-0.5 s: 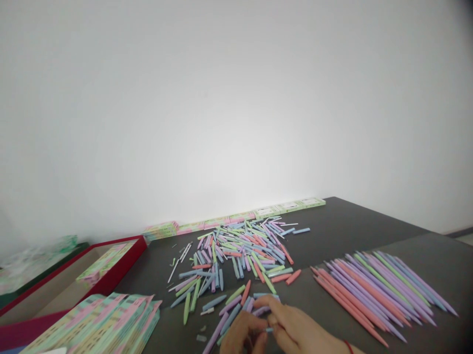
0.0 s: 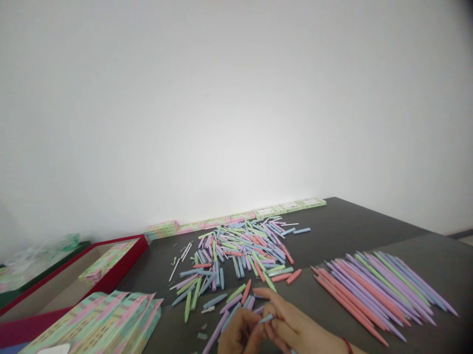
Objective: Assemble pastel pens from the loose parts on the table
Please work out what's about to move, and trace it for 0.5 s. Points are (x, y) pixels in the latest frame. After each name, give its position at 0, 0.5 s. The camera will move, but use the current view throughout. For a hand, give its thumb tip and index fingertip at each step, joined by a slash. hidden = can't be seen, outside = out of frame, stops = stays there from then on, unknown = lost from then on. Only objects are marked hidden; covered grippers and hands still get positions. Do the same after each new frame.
blue pen barrel: (266, 320) outside
right hand: (267, 320)/(252, 296) (265, 336)/(253, 334)

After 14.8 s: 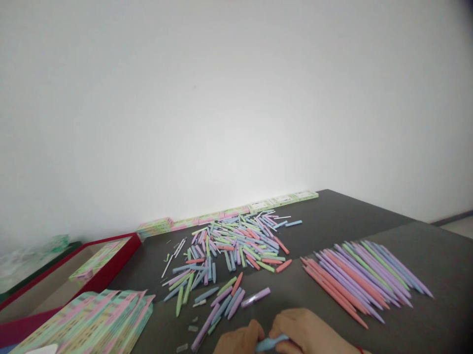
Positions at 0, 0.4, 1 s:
blue pen barrel: (262, 346) (263, 344) outside
blue pen cap: (279, 340) (282, 340) outside
right hand: (275, 344)/(272, 349) (283, 351)/(275, 350) outside/(276, 350)

